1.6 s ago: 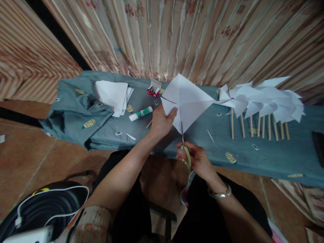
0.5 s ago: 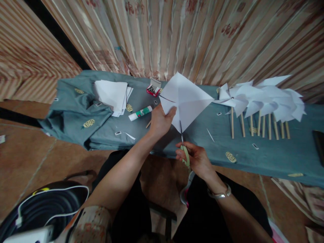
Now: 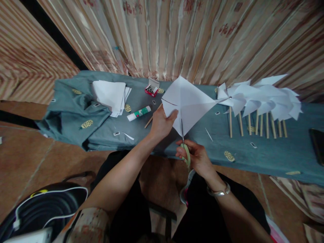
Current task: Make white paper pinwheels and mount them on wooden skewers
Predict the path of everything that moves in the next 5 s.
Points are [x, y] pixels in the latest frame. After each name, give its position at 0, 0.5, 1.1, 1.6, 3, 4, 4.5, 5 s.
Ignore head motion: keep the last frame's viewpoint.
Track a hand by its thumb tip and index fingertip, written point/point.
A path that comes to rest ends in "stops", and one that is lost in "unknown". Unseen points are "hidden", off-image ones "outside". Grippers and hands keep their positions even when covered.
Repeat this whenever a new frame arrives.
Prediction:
white paper square with diagonal slits: [183, 105] [183, 105] [185, 108] [186, 108] [188, 112] [187, 113] [176, 108] [180, 123]
scissors with pale green handles: [184, 144] [184, 144] [185, 143] [186, 143] [187, 142] [187, 142] [183, 152] [234, 132]
left hand: [176, 111]/[176, 114] [176, 111]/[176, 114] [178, 113]/[178, 117] [178, 114]/[178, 117] [180, 117]/[180, 119] [180, 118]/[178, 122] [170, 112]/[170, 113] [172, 125]/[171, 123]
right hand: [175, 149]/[176, 146] [174, 149]/[176, 146] [177, 146]/[177, 145] [176, 146]/[177, 145] [178, 144]/[177, 144] [177, 144]/[178, 145] [179, 158]/[177, 156] [225, 135]/[219, 130]

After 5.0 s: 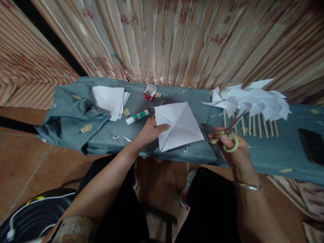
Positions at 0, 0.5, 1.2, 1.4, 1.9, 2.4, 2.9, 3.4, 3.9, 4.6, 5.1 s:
white paper square with diagonal slits: [177, 126] [183, 137] [189, 116] [184, 117] [174, 112] [169, 102] [173, 105] stops
scissors with pale green handles: [227, 133] [210, 131] [215, 125] [210, 125] [203, 131] [185, 146] [185, 146] stops
left hand: [169, 127]/[169, 126] [177, 137]/[174, 138] [179, 126]/[182, 124] [174, 120]/[178, 121] [159, 114]/[164, 112] [153, 106]/[159, 104] [157, 109]/[163, 106] stops
right hand: [219, 136]/[214, 131] [196, 136]/[199, 133] [200, 123]/[204, 123] [196, 124]/[199, 124] [199, 129]/[191, 130] [184, 152]/[176, 150] [182, 151]/[176, 150] [181, 151]/[176, 150] [178, 152]/[176, 150] stops

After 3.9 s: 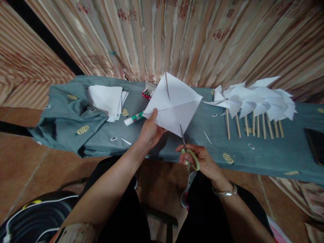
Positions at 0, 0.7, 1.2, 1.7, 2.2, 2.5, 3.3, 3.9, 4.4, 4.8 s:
white paper square with diagonal slits: [173, 105] [172, 105] [173, 107] [175, 109] [177, 111] [179, 113] [180, 114] stops
left hand: [157, 109]/[162, 108] [155, 110]/[162, 107] [157, 111]/[163, 109] [159, 112]/[165, 112] [161, 114]/[167, 113] [163, 115]/[169, 116] [164, 117]/[168, 116] [165, 118]/[169, 117] stops
right hand: [179, 156]/[177, 153] [177, 159]/[177, 153] [178, 156]/[177, 153] [179, 154]/[177, 152] [179, 152]/[177, 151] [180, 151]/[177, 150] [179, 152]/[179, 151] [180, 151]/[181, 152] stops

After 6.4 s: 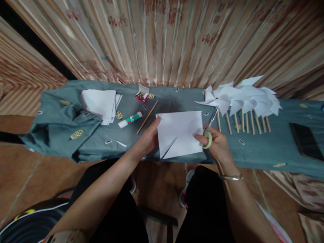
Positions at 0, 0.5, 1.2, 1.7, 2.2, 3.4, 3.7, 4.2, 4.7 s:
white paper square with diagonal slits: [180, 134] [177, 121] [156, 108] [159, 109] [162, 111] [159, 112] [161, 111] [164, 114] [167, 115]
scissors with pale green handles: [209, 130] [202, 126] [184, 142] [180, 148] [180, 148] stops
left hand: [163, 117]/[173, 123] [183, 133]/[180, 123] [157, 116]/[150, 105] [160, 118]/[154, 106] [163, 120]/[159, 109] [164, 122]/[159, 115] [166, 124]/[161, 113] [169, 126]/[164, 116] [170, 127]/[165, 118]
right hand: [193, 136]/[197, 130] [188, 127]/[191, 126] [178, 146]/[175, 145] [173, 156]/[175, 158] [174, 155]/[175, 157] [173, 159]/[175, 153] stops

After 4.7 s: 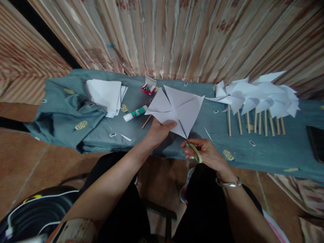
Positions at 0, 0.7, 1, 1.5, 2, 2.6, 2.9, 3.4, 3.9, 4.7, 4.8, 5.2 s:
white paper square with diagonal slits: [175, 110] [177, 111] [177, 111] [178, 113] [179, 114] [179, 114] [178, 115] [177, 114] [174, 111] [172, 119] [169, 118] [171, 123]
scissors with pale green handles: [189, 142] [189, 142] [189, 141] [189, 141] [190, 141] [190, 141] [190, 141] [189, 140] [194, 145] [217, 131] [216, 131] [213, 129]
left hand: [178, 123]/[173, 113] [179, 125]/[175, 117] [180, 125]/[175, 118] [181, 127]/[178, 122] [181, 128]/[178, 123] [181, 129]/[178, 124] [181, 129]/[178, 125] [181, 129]/[177, 123] [179, 124]/[174, 112] [179, 134]/[173, 123] [177, 133]/[171, 122] [178, 133]/[175, 132]
right hand: [181, 154]/[182, 151] [181, 153]/[181, 149] [181, 153]/[182, 149] [181, 152]/[181, 148] [181, 153]/[182, 149] [181, 150]/[181, 147] [180, 150]/[182, 148] [180, 150]/[181, 148] [187, 157]/[187, 151] [213, 135]/[221, 129] [214, 135]/[221, 129] [210, 134]/[218, 132]

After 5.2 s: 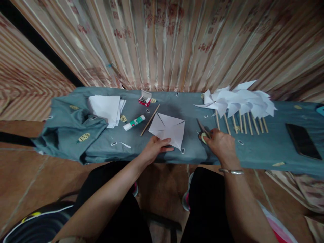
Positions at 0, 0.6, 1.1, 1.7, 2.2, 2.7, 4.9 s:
scissors with pale green handles: [205, 132] [201, 133] [200, 134] [197, 136] stops
green and white glue stick: [135, 122] [135, 122] [135, 122] [137, 123] [160, 126] [186, 117] [173, 122]
white glue stick cap: [127, 127] [127, 127] [127, 127] [128, 125] [148, 129] [135, 123] [135, 123]
left hand: [173, 138]/[171, 137] [171, 144]/[172, 134] [169, 144]/[170, 132] [162, 144]/[163, 148] [156, 133]/[158, 125] [140, 126]/[139, 121] [170, 148]/[171, 136]
right hand: [203, 136]/[210, 134] [202, 138]/[206, 137] [178, 123]/[176, 123] [143, 125]/[140, 122] [161, 130]/[163, 124] [189, 111]/[188, 117] [167, 124]/[171, 124]

